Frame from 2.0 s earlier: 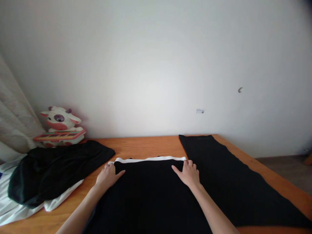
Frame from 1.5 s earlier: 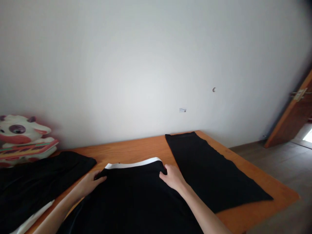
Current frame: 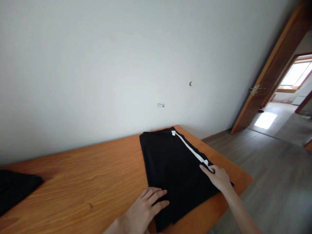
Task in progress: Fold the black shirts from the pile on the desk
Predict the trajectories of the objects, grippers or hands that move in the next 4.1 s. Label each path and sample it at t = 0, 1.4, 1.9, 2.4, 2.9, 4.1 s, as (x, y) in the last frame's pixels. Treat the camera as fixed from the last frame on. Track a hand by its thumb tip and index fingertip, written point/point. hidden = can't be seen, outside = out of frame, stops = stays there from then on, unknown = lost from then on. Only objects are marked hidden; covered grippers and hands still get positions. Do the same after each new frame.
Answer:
folded black shirt with white trim: (175, 172) (128, 186) stops
black T-shirt with marbled chest panel: (12, 187) (12, 187) (12, 187) (12, 187) outside (36, 224)
left hand: (164, 231)/(171, 200) (76, 200)/(79, 187) (76, 205)/(80, 192) outside outside (15, 207)/(25, 214)
right hand: (202, 166)/(207, 171) (109, 189)/(114, 174) (114, 189)/(117, 178) (116, 191)/(119, 178) (115, 191)/(119, 178) (110, 188)/(112, 184)

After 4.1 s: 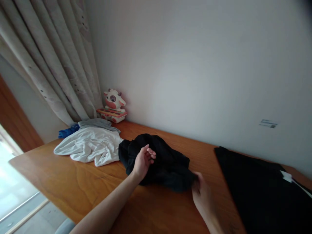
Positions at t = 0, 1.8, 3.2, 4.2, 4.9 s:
black T-shirt with marbled chest panel: (157, 164) (172, 174) (166, 177) (171, 177) (178, 181)
left hand: (150, 146)/(151, 154) (167, 175)/(173, 173) (162, 158)/(157, 150) (162, 198)/(166, 177) (167, 174)/(173, 171)
right hand: (193, 178)/(190, 175) (226, 176)/(221, 176) (191, 179)/(188, 179) (200, 184)/(192, 179) (171, 224)/(176, 218)

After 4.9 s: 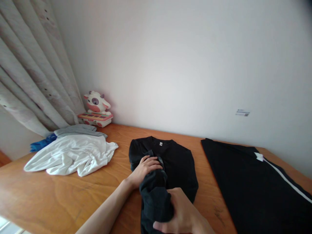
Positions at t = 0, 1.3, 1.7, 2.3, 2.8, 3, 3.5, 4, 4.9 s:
black T-shirt with marbled chest panel: (163, 179) (165, 168) (164, 168) (167, 168) (160, 173) (153, 176) (156, 175) (157, 175) (159, 175)
left hand: (156, 173)/(162, 169) (157, 161)/(160, 155) (155, 159)/(157, 155) (155, 159)/(156, 154) (125, 148)/(125, 160) (126, 149)/(123, 155) (135, 155)/(131, 155) (126, 143)/(133, 151) (134, 165)/(138, 149)
right hand: (158, 222)/(164, 215) (176, 165)/(175, 159) (176, 165)/(174, 161) (191, 164)/(194, 163) (194, 165)/(193, 163) (196, 165)/(197, 163) (193, 166)/(200, 172) (205, 162)/(207, 165) (188, 181)/(191, 187)

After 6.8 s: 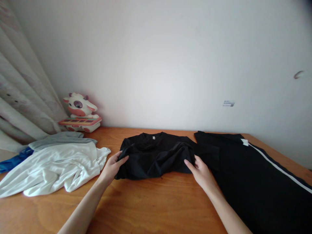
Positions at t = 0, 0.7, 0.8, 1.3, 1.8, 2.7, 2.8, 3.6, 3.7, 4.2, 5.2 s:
black T-shirt with marbled chest panel: (157, 156) (155, 172) (155, 172) (157, 175) (160, 179) (159, 183) (159, 183) (160, 183) (159, 183) (159, 178) (160, 186)
left hand: (130, 156)/(130, 150) (125, 153)/(123, 156) (132, 161)/(129, 158) (134, 166)/(134, 164) (138, 169)/(141, 163) unknown

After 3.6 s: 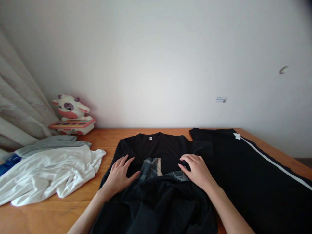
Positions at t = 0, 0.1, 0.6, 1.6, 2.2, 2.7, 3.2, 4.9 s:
black T-shirt with marbled chest panel: (156, 182) (155, 182) (156, 177) (156, 182) (156, 183) (156, 189) (158, 180) (154, 181)
left hand: (138, 171)/(134, 158) (139, 171)/(135, 157) (141, 159)/(138, 149) (140, 159)/(138, 152) (101, 233)/(115, 219) (132, 176)/(130, 167) (133, 161)/(129, 156) unknown
right hand: (180, 163)/(180, 163) (174, 165)/(173, 158) (169, 156)/(172, 148) (201, 230)/(195, 213) (236, 232)/(224, 222) (198, 202)/(189, 203) (146, 159)/(148, 154) (151, 159)/(149, 160)

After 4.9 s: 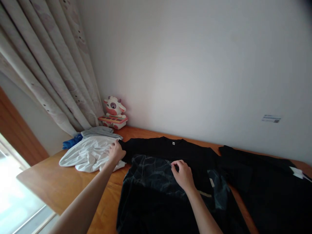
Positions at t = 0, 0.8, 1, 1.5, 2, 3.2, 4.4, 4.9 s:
black T-shirt with marbled chest panel: (173, 189) (169, 177) (170, 174) (174, 173) (174, 173) (174, 173) (174, 173) (169, 175)
right hand: (174, 165)/(171, 166) (174, 163)/(172, 164) (184, 157)/(182, 157) (189, 154)/(197, 150) (194, 152)/(200, 150) (193, 161)/(201, 155) (223, 153)/(210, 156) (235, 169)/(243, 173)

